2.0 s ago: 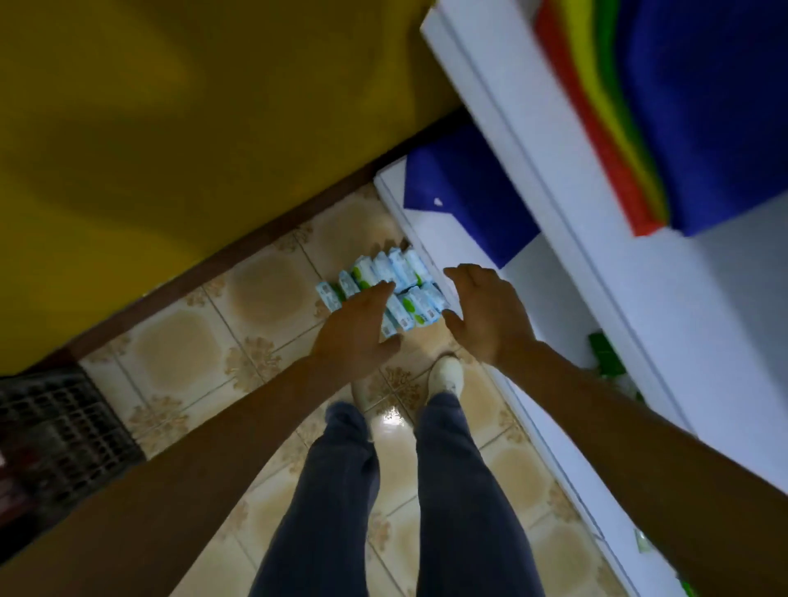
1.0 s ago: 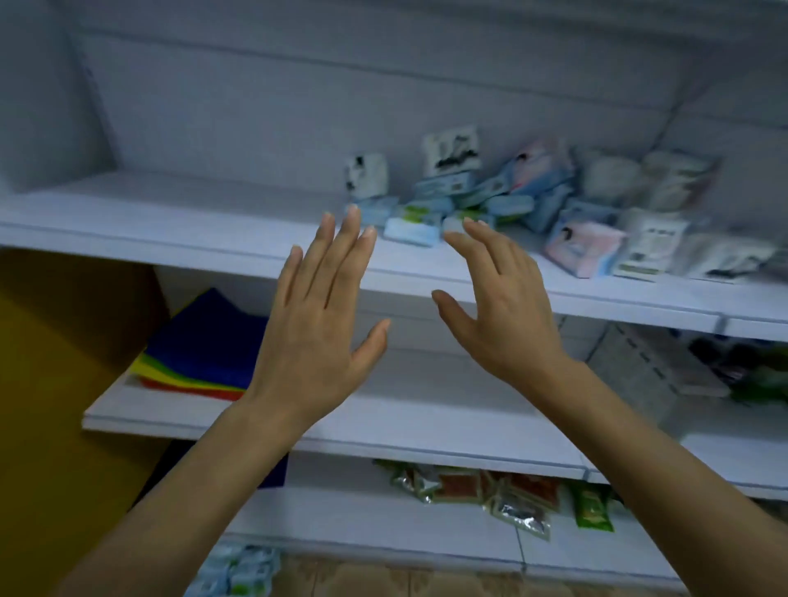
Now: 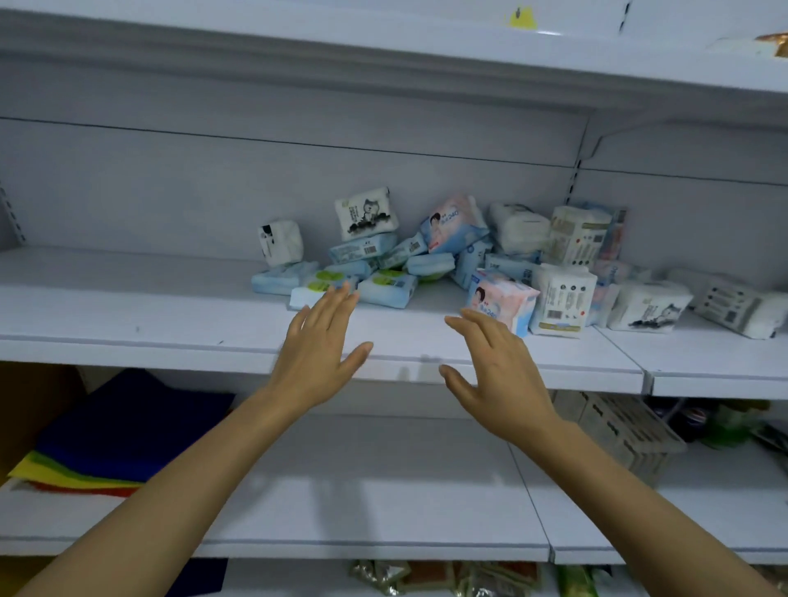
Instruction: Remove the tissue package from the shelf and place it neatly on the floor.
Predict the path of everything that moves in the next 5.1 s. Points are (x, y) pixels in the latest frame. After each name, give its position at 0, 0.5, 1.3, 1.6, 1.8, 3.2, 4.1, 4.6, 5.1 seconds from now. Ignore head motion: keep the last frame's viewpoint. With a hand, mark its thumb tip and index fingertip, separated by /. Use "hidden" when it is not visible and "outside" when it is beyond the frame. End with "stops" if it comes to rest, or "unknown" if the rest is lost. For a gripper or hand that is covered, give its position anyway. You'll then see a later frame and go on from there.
light blue tissue pack: (318, 289) (330, 279) (326, 264) (336, 286) (344, 303) (204, 399) outside outside outside
light blue tissue pack: (388, 288) (391, 292) (345, 296) (338, 285) (346, 287) (303, 344) outside outside outside
left hand: (370, 335)/(353, 286) (344, 302)/(341, 279) (355, 304)/(325, 264) (332, 279)/(327, 267) (337, 272)/(333, 265) (197, 390)/(180, 389) outside outside outside
right hand: (441, 364)/(447, 320) (382, 303)/(396, 268) (350, 292)/(352, 268) (350, 288)/(373, 250) (353, 291)/(367, 265) (319, 331)/(307, 321) outside outside outside

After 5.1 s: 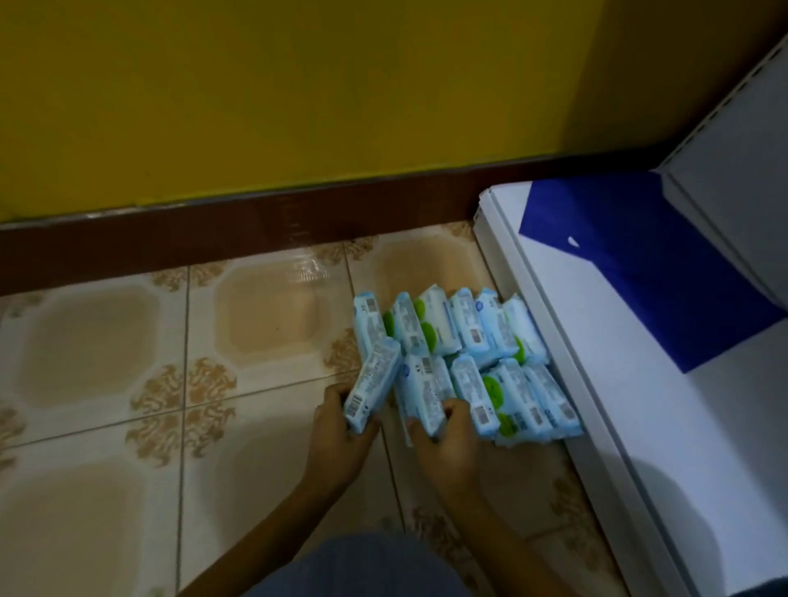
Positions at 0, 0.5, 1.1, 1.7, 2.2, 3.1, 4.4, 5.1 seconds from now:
light blue tissue pack: (373, 383) (377, 421) (398, 400) (390, 411) stops
light blue tissue pack: (421, 391) (415, 407) (427, 401) stops
left hand: (378, 413)/(358, 391) (399, 449)/(378, 412) (420, 442)/(395, 399) (409, 377)/(391, 332) (408, 355)/(392, 310) unknown
right hand: (408, 416)/(430, 409) (420, 441)/(428, 418) (426, 450)/(431, 418) (441, 451)/(448, 410) (460, 408)/(480, 365) unknown

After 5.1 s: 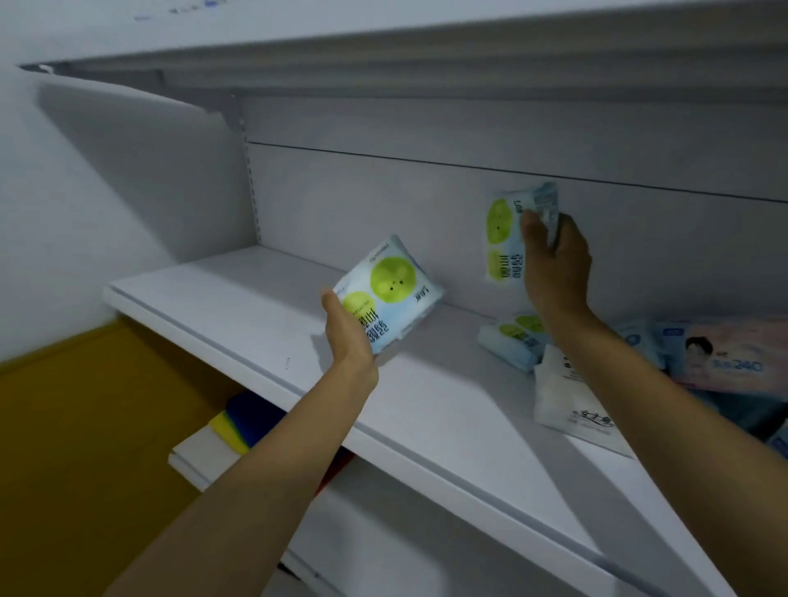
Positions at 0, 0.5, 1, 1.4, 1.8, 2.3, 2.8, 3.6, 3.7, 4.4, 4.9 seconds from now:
light blue tissue pack: (385, 295) (162, 283) (2, 408) outside (9, 593) outside outside outside outside hidden hidden
light blue tissue pack: (520, 234) (283, 306) (79, 381) (4, 435) (54, 561) outside outside outside outside hidden hidden
left hand: (325, 284)/(363, 285) (150, 285)/(132, 275) outside outside (24, 567)/(21, 578) outside outside outside outside outside/(98, 552) outside/(203, 510)
right hand: (520, 214)/(516, 227) (311, 272)/(294, 284) (68, 352)/(65, 361) outside (40, 589)/(60, 563) outside outside outside outside outside/(140, 553) outside/(261, 551)

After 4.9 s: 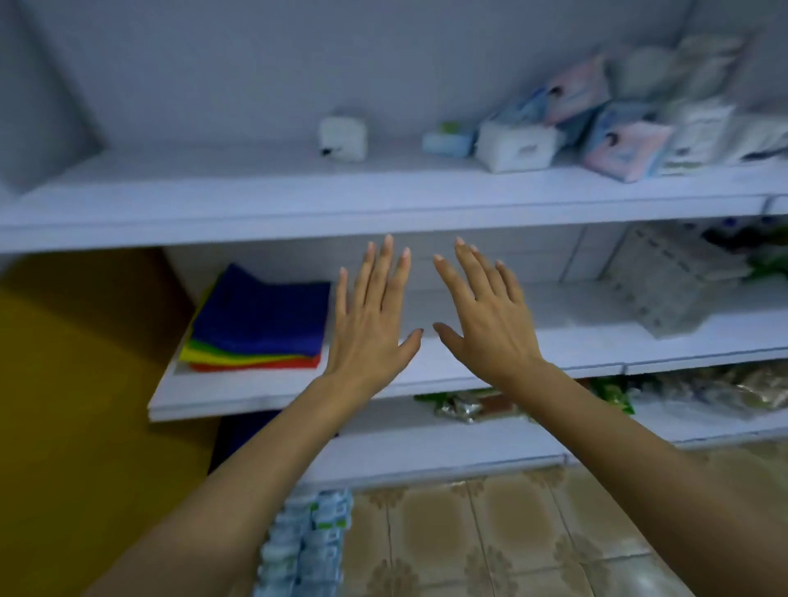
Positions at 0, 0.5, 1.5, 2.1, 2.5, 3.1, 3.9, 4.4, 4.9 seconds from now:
light blue tissue pack: hidden outside (649, 108) (623, 94) (595, 81) (606, 71) (642, 60) (769, 124) (688, 298)
light blue tissue pack: hidden hidden (616, 97) (616, 97) (616, 97) (678, 70) outside outside (662, 356)
pink and blue tissue pack: (628, 149) (628, 149) (578, 133) (566, 113) (604, 133) stops
left hand: (420, 328)/(402, 250) (768, 214)/outside (586, 146)/(590, 130) (598, 120)/(579, 121) (617, 96)/(586, 89) (626, 80)/(589, 78) (662, 81)/(634, 65) outside/(714, 173) (689, 365)/(632, 344)
right hand: (438, 325)/(443, 257) (785, 233)/outside (647, 110)/(648, 91) (626, 73)/(637, 64) (620, 32)/(612, 33) (580, 92)/(578, 94) (757, 43)/(737, 35) outside/(749, 173) (692, 399)/(647, 341)

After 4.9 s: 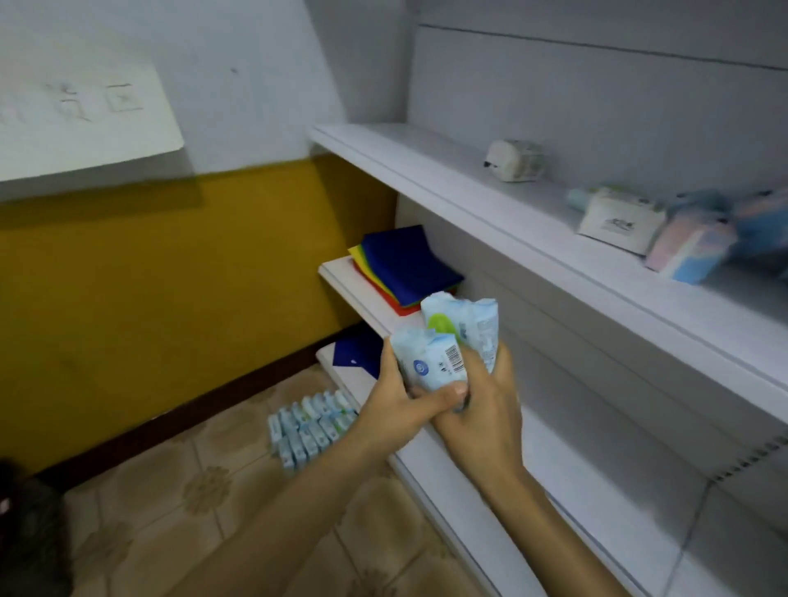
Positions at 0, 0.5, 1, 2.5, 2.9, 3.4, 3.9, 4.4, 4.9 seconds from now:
light blue tissue pack: (465, 324) (221, 364) (235, 357) (275, 462) stops
light blue tissue pack: (430, 362) (176, 372) (206, 367) (263, 426) (242, 382) (193, 281) hidden hidden hidden
left hand: (444, 391)/(422, 337) (171, 357)/(168, 338) (213, 349)/(209, 351) (263, 421)/(266, 411) (267, 351)/(281, 327) (288, 248)/(298, 205) (303, 183)/(307, 91) (358, 200)/(378, 89) (515, 238)/(545, 184)
right hand: (399, 385)/(425, 336) (229, 376)/(254, 325) (233, 370)/(244, 352) (286, 437)/(297, 426) (287, 376)/(303, 347) (301, 258)/(311, 216) (321, 205)/(342, 130) (398, 257)/(447, 180) (559, 286)/(604, 235)

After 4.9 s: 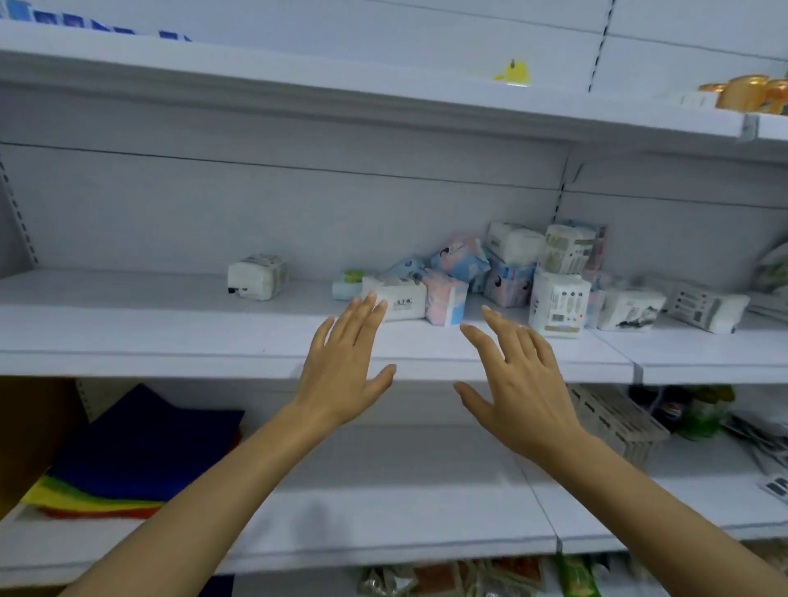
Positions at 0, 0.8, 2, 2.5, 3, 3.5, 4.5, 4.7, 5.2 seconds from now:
light blue tissue pack: (350, 286) hidden (354, 253) (380, 247) (359, 259) (323, 416) outside outside outside
light blue tissue pack: (405, 268) hidden (399, 239) (402, 236) (409, 244) (374, 378) outside outside outside
white tissue pack with cat drawing: (396, 297) (384, 275) (301, 282) (301, 282) (301, 282) (301, 282) hidden hidden hidden
left hand: (390, 364)/(377, 303) (379, 282)/(364, 259) (342, 247)/(342, 241) (373, 246)/(365, 246) (381, 246)/(356, 241) (331, 386)/(283, 390) outside outside outside
right hand: (460, 386)/(470, 331) (387, 252)/(395, 246) (403, 255)/(407, 246) (372, 271)/(400, 245) (397, 274)/(393, 243) (368, 396)/(331, 388) outside outside outside

